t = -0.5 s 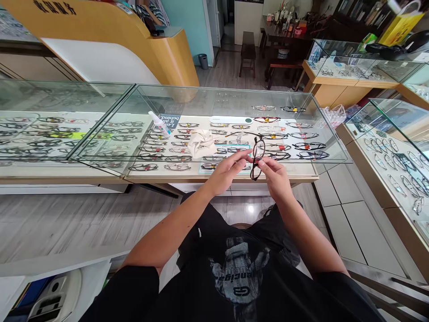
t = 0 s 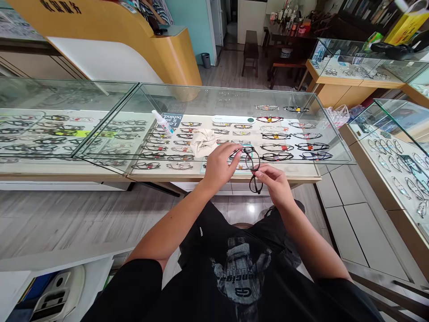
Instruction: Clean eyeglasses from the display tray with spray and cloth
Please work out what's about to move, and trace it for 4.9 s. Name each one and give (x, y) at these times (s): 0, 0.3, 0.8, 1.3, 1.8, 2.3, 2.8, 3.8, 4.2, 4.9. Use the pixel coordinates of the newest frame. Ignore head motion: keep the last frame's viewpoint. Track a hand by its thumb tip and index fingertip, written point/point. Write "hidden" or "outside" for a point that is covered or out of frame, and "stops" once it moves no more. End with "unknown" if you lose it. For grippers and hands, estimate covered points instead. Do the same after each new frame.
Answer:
black-framed eyeglasses: (254, 170) (255, 167) (257, 164) (275, 151) (278, 149) (284, 145) (296, 116) stops
thin metal-framed eyeglasses: (303, 125) (303, 125) (303, 125) (303, 125) (303, 125) (303, 125) (303, 125) (303, 125) (300, 122) (242, 172)
left hand: (241, 153)/(244, 148) (247, 159)/(249, 158) (247, 159)/(249, 160) (267, 182)/(263, 180) (270, 159)/(266, 160) (284, 150)/(274, 151) (265, 135)/(259, 134) (239, 139)/(238, 147) (243, 144)/(241, 152) (245, 158)/(247, 163)
right hand: (256, 173)/(255, 174) (256, 170)/(256, 172) (260, 167)/(260, 168) (279, 155)/(277, 156) (293, 153)/(286, 153) (298, 146)/(295, 148) (304, 115)/(301, 116) (303, 123)/(301, 121) (305, 125)/(302, 123) (255, 164)/(244, 165)

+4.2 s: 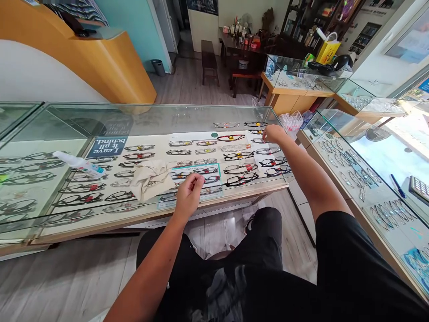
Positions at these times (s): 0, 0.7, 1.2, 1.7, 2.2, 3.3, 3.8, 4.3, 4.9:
thin metal-framed eyeglasses: (262, 140) (201, 222) (199, 228) (204, 227) (226, 234) (233, 213) (235, 208) (233, 222) (212, 229)
small white spray bottle: (79, 164) (79, 164) (79, 164) (79, 164) (79, 164) (79, 164) (79, 164) (98, 176) (130, 197)
left hand: (204, 177)/(204, 184) (204, 201)/(210, 200) (198, 227)/(201, 217) (204, 225)/(203, 218) (187, 223)/(188, 212) (204, 207)/(203, 205) (169, 199)/(173, 197) unknown
right hand: (267, 141)/(265, 139) (217, 206)/(204, 209) (213, 220)/(209, 213) (209, 228)/(212, 225) (229, 235)/(232, 231) (238, 205)/(238, 204) (240, 208)/(239, 204) (241, 222)/(242, 214) (220, 221)/(227, 215)

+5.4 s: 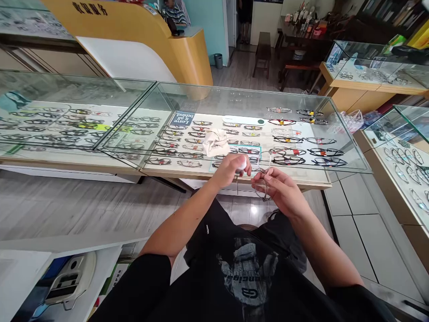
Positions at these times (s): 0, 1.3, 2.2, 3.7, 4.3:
thin metal-framed eyeglasses: (263, 179) (276, 176) (267, 180) (276, 169) (275, 169)
small white spray bottle: (241, 165) (246, 172) (250, 168) (177, 124) (178, 126)
left hand: (247, 155)/(244, 174) (256, 175)/(248, 175) (264, 182)/(245, 168) (182, 125)/(177, 122) (183, 129)/(174, 123)
right hand: (266, 175)/(268, 180) (279, 170)/(280, 176) (272, 177)/(269, 181) (278, 167)/(281, 175) (278, 168)/(280, 174)

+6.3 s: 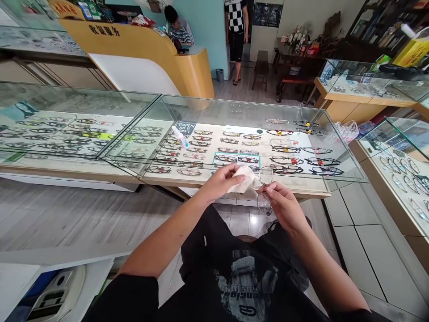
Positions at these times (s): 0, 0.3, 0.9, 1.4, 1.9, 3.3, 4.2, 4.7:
thin metal-framed eyeglasses: (265, 189) (263, 190) (259, 192) stops
cream cleaning cloth: (244, 180) (247, 176) (250, 188) (246, 192) (250, 187) (251, 182) stops
left hand: (249, 177)/(238, 179) (253, 176)/(249, 184) (259, 188)/(257, 174) (256, 189)/(255, 185) (257, 187)/(256, 182) (256, 183)/(254, 180) (251, 169)/(249, 181) (257, 176)/(254, 179)
right hand: (268, 187)/(268, 193) (263, 189)/(264, 194) (257, 193)/(259, 198) (255, 197)/(256, 202) (254, 195)/(254, 200) (255, 189)/(254, 194) (257, 187)/(255, 193) (255, 191)/(251, 195)

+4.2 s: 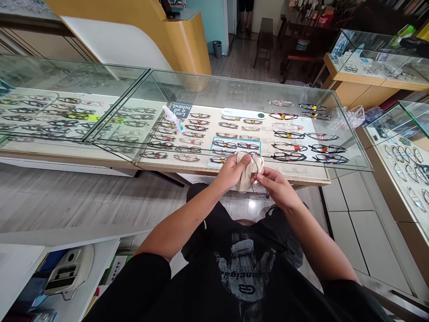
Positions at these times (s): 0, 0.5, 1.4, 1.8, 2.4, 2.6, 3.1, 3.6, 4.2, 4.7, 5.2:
thin metal-framed eyeglasses: (257, 178) (257, 181) (259, 178) (256, 181) (265, 173) (263, 177) (263, 183) (263, 181) (258, 178) stops
cream cleaning cloth: (249, 170) (250, 170) (251, 169) (249, 170) (246, 155) (251, 157) (250, 163) (253, 163) (250, 164) (248, 165) (252, 164)
left hand: (251, 155)/(249, 168) (258, 163)/(254, 166) (254, 169)/(251, 168) (254, 156)/(253, 167) (241, 168)/(244, 153) (243, 172)/(253, 161) (249, 173)/(260, 171) (252, 170)/(258, 168) (258, 169)/(254, 167) (258, 172)/(254, 168) (258, 175)/(253, 165)
right hand: (258, 175)/(255, 181) (255, 179)/(251, 183) (262, 174)/(260, 182) (254, 177)/(251, 182) (269, 168)/(265, 174) (266, 171)/(260, 176) (261, 174)/(257, 181) (262, 172)/(260, 181) (259, 175)/(256, 183) (255, 175)/(251, 183) (257, 172)/(252, 183)

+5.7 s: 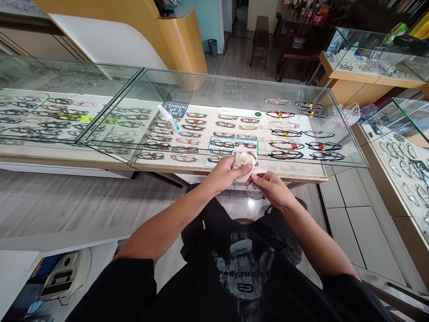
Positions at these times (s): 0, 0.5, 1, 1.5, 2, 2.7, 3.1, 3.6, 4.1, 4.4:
thin metal-framed eyeglasses: (253, 180) (254, 179) (254, 180) (264, 173) (261, 162) stops
cream cleaning cloth: (245, 165) (249, 163) (250, 165) (234, 159) (243, 170) (251, 172) stops
left hand: (256, 167)/(251, 168) (255, 170)/(250, 165) (257, 165)/(253, 164) (234, 153)/(239, 153) (243, 163)/(248, 170) (255, 165)/(260, 170) (257, 171)/(260, 170) (257, 167)/(261, 172) (256, 171)/(256, 178) (261, 177)/(260, 173)
right hand: (251, 175)/(246, 186) (255, 174)/(251, 180) (254, 174)/(249, 183) (268, 168)/(264, 174) (265, 163)/(265, 164) (259, 165)/(259, 167) stops

